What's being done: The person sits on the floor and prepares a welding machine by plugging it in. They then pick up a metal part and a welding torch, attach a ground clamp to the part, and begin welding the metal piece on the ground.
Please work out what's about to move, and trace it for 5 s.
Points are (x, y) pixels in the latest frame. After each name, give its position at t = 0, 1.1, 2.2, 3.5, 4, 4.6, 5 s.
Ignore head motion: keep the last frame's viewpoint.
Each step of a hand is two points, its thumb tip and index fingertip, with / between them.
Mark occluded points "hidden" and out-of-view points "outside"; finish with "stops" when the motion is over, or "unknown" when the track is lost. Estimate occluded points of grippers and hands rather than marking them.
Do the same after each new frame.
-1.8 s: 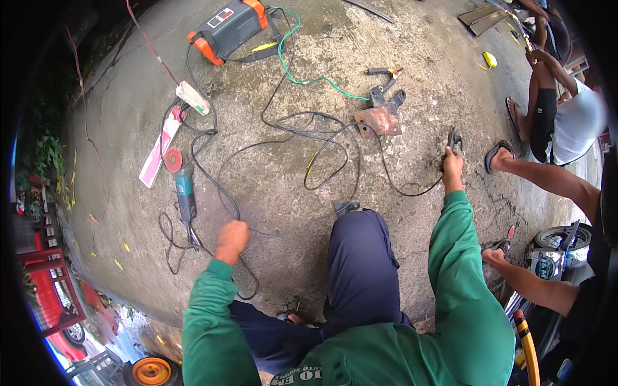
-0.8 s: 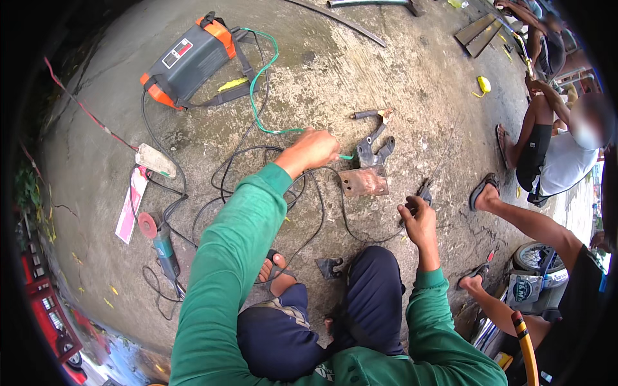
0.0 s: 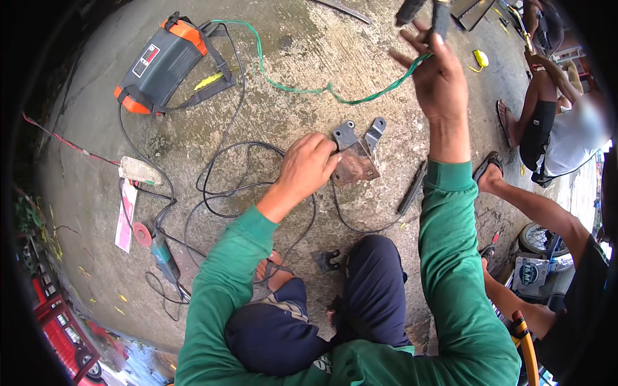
rusty metal plate with welded bracket: (356, 156) (260, 133) (266, 100) (263, 103) (260, 124) (259, 120) (271, 123)
ground clamp with green wire: (430, 14) (519, 56) (402, 88) (338, 140) (332, 146) stops
left hand: (338, 153)/(333, 139) (247, 126)/(265, 118) (221, 102)/(269, 86) (263, 119)/(229, 105) (261, 145)/(232, 123) (259, 139)/(233, 113) (280, 139)/(258, 110)
right hand: (435, 38)/(417, 29) (489, 51)/(502, 49) (415, 123)/(426, 71) (361, 158)/(353, 122) (351, 167)/(345, 130) (351, 170)/(352, 132) (349, 170)/(353, 132)

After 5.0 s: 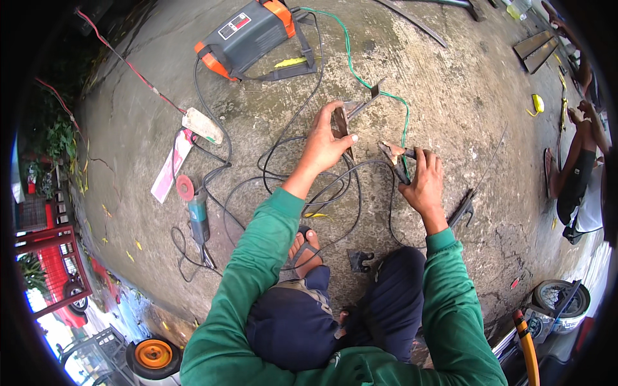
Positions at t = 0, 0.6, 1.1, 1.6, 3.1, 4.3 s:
rusty metal plate with welded bracket: (349, 120) (341, 127) (343, 126) (342, 136) (339, 126) (333, 124)
ground clamp with green wire: (397, 158) (412, 146) (436, 143) stops
silver locking pliers: hidden hidden hidden hidden (258, 159) (395, 191)
left hand: (353, 136)/(338, 104) (345, 129)/(331, 121) (348, 129)/(333, 119) (341, 175)/(316, 145) (220, 117)/(239, 115) (316, 125)/(305, 121)
right hand: (406, 183)/(418, 148) (419, 172)/(435, 139) (430, 159)/(455, 137) (358, 144)/(369, 145) (344, 149)/(353, 150) (378, 219)/(382, 203)

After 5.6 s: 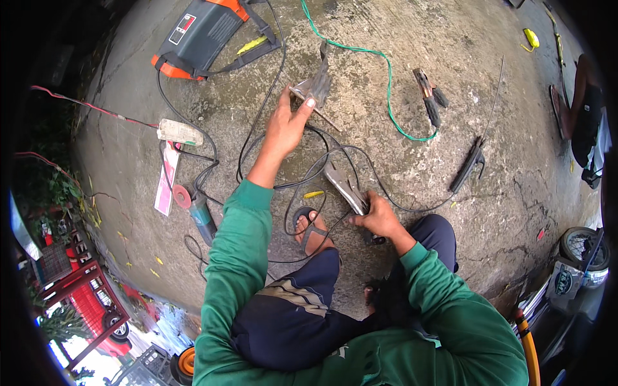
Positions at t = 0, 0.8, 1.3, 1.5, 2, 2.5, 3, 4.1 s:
rusty metal plate with welded bracket: (315, 94) (306, 101) (311, 95) (312, 95) (314, 96) (314, 92) (315, 88) (340, 99)
silver locking pliers: (346, 189) (331, 166) (334, 145) (334, 142) (343, 136) (341, 137) (342, 134) (355, 145)
left hand: (312, 103)/(288, 86) (291, 105)/(294, 102) (293, 100)/(290, 98) (293, 98)/(287, 96) (299, 97)/(289, 94) (296, 93)/(288, 95) (287, 84)/(298, 93) (341, 103)/(315, 98)
right hand: (349, 220)/(360, 205) (334, 189)/(337, 186) (345, 175)/(344, 167) (348, 173)/(345, 166) (358, 164)/(350, 151) (349, 172)/(346, 158) (352, 162)/(342, 157) (366, 186)/(378, 181)

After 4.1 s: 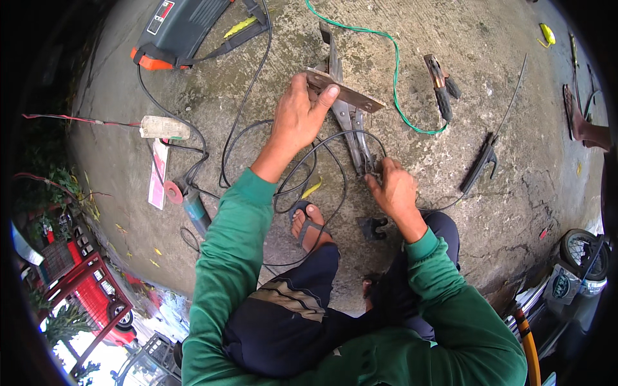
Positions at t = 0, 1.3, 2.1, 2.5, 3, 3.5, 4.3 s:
rusty metal plate with welded bracket: (338, 85) (303, 82) (328, 89) (340, 94) (337, 92) (297, 85) (308, 85)
silver locking pliers: (354, 137) (322, 135) stops
left hand: (338, 90)/(309, 84) (302, 96)/(296, 73) (318, 78)/(292, 65) (343, 86)/(309, 63) (331, 93)/(308, 74) (277, 87)/(280, 78) (289, 84)/(285, 75)
right hand: (366, 180)/(379, 174) (328, 168)/(340, 165) (353, 202)/(364, 188) (371, 211)/(378, 201) (376, 197)/(382, 188) (381, 203)/(384, 197) (427, 142)/(429, 145)

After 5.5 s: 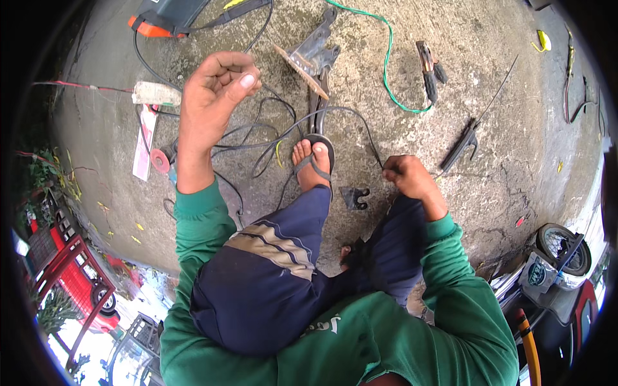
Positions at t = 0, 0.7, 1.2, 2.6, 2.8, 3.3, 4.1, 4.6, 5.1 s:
small dark notched metal piece: (354, 198) (369, 149) (313, 56) (313, 63) (318, 63) (312, 56) stops
left hand: (261, 84)/(257, 67) (302, 152)/(305, 149) (272, 82)/(275, 78) (271, 56)/(265, 57) (304, 52)/(305, 46) (298, 30)/(297, 24) (309, 46)/(305, 44) (309, 43)/(306, 40) (307, 42)/(306, 38)
right hand: (386, 174)/(388, 170) (383, 146)/(386, 146) (332, 45)/(330, 49) (332, 54)/(331, 63) stops

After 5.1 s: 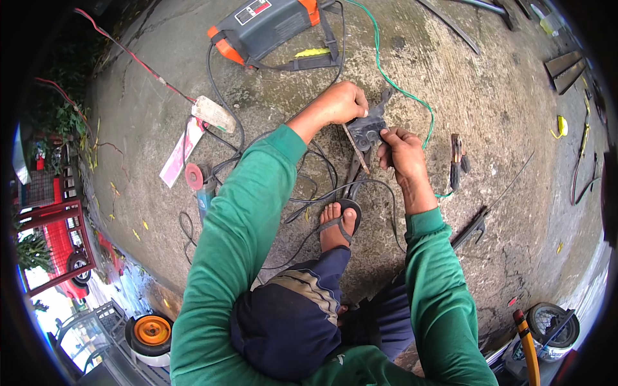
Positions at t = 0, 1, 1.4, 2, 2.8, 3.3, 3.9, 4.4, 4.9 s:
rusty metal plate with welded bracket: (357, 133) (357, 133) (359, 137) (361, 137) (363, 139) (362, 138) (364, 139) (374, 138) (369, 136)
ground clamp with green wire: (458, 159) (458, 159) (458, 159) (444, 156) (386, 172) (384, 171) (381, 177) (380, 186) (377, 188)
right hand: (383, 130)/(381, 139) (387, 129)/(381, 139) (440, 171)/(471, 160) (436, 183)/(459, 157) (388, 176)/(403, 167) (378, 178)/(401, 177) (380, 186)/(401, 186) (385, 217)/(402, 186) (433, 228)/(446, 219)

